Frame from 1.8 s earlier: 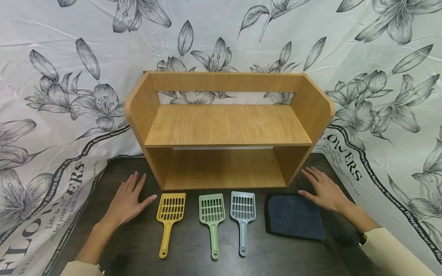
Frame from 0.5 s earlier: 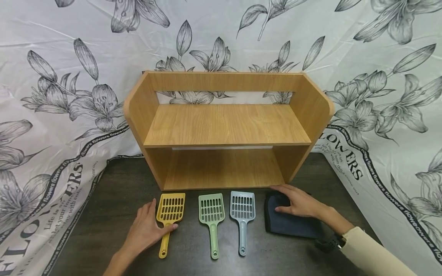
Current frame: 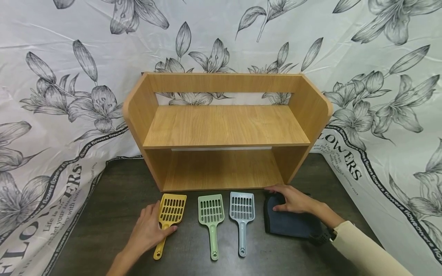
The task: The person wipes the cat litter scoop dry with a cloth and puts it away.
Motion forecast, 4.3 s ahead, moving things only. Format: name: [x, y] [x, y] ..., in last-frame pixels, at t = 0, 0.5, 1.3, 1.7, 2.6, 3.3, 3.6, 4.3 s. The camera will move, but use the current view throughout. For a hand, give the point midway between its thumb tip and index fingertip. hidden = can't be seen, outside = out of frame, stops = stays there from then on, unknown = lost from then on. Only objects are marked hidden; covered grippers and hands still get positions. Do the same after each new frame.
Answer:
yellow litter scoop: [171, 215] [170, 214] [170, 211] [173, 207] [202, 193] [220, 190] [218, 186] [221, 192]
dark gray cloth with pink lining: [292, 218] [292, 218] [297, 216] [300, 215] [276, 190] [252, 186] [242, 196] [249, 193]
left hand: [165, 216] [162, 220] [157, 221] [160, 218] [188, 201] [205, 197] [212, 193] [207, 196]
right hand: [267, 200] [266, 202] [279, 195] [287, 194] [285, 179] [250, 177] [225, 182] [245, 181]

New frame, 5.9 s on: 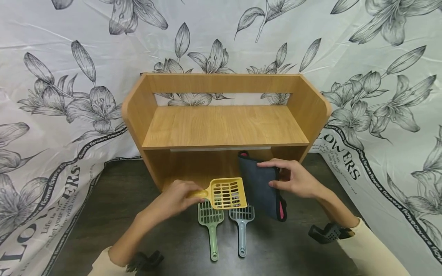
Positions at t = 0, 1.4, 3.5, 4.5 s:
yellow litter scoop: [220, 194] [215, 197] [222, 181] [219, 181]
dark gray cloth with pink lining: [261, 186] [253, 184] [224, 209] [220, 208]
left hand: [202, 198] [199, 202] [205, 188] [202, 187]
right hand: [262, 176] [256, 170] [238, 183] [235, 180]

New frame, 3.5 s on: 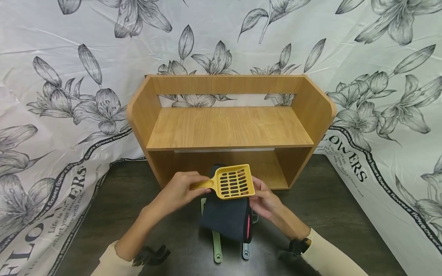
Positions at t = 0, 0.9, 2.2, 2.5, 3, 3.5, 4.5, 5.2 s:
yellow litter scoop: [226, 182] [223, 182] [217, 178] [216, 178] [218, 179] [217, 180] [188, 167] [186, 167]
dark gray cloth with pink lining: [227, 211] [223, 209] [236, 186] [247, 183] [232, 197] [250, 182] [263, 190] [264, 190]
left hand: [208, 189] [206, 189] [204, 187] [202, 188] [205, 188] [201, 189] [182, 179] [183, 176]
right hand: [242, 184] [238, 181] [224, 197] [243, 182] [225, 205] [250, 180] [272, 177] [272, 178]

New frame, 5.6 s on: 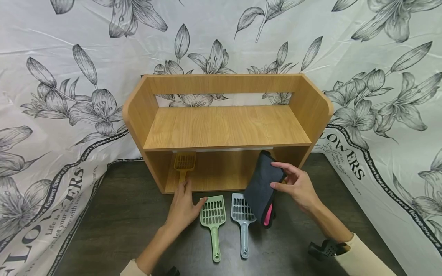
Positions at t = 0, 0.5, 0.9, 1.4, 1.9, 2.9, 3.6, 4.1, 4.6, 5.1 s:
green litter scoop: [213, 219] [214, 219] [215, 217] [211, 213] [209, 210] [219, 209] [226, 204] [226, 203] [229, 211] [238, 211]
dark gray cloth with pink lining: [262, 189] [259, 188] [259, 190] [260, 191] [259, 190] [239, 211] [246, 204] [252, 203] [258, 179] [235, 184]
left hand: [196, 190] [210, 216] [207, 217] [200, 217] [197, 214] [216, 213] [219, 209] [217, 209] [214, 213] [221, 212]
right hand: [271, 175] [268, 175] [268, 177] [268, 179] [268, 178] [224, 198] [236, 188] [239, 187] [261, 170] [245, 182]

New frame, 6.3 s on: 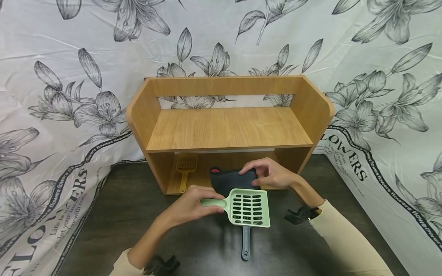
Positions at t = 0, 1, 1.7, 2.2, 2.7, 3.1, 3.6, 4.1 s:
green litter scoop: [239, 206] [220, 187] [226, 188] [234, 189] [228, 189] [225, 190] [235, 189] [232, 191]
dark gray cloth with pink lining: [235, 182] [263, 191] [255, 201] [251, 206] [246, 211] [263, 197] [251, 207] [238, 216]
left hand: [223, 208] [205, 193] [209, 194] [218, 195] [210, 195] [208, 196] [216, 195] [214, 195]
right hand: [246, 179] [272, 176] [261, 178] unknown

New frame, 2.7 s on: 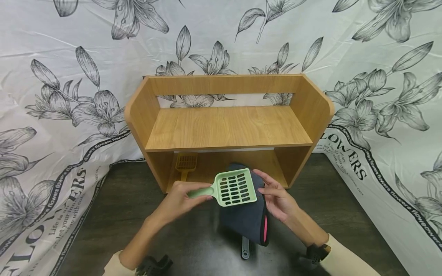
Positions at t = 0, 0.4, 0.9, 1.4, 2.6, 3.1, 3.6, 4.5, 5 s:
green litter scoop: [227, 189] [225, 190] [234, 189] [231, 191] [219, 182] [220, 185] [219, 183] [223, 182] [223, 183]
dark gray cloth with pink lining: [246, 211] [263, 197] [250, 206] [238, 216] [258, 194] [243, 190] [246, 189] [246, 192] [249, 189]
right hand: [255, 182] [269, 175] unknown

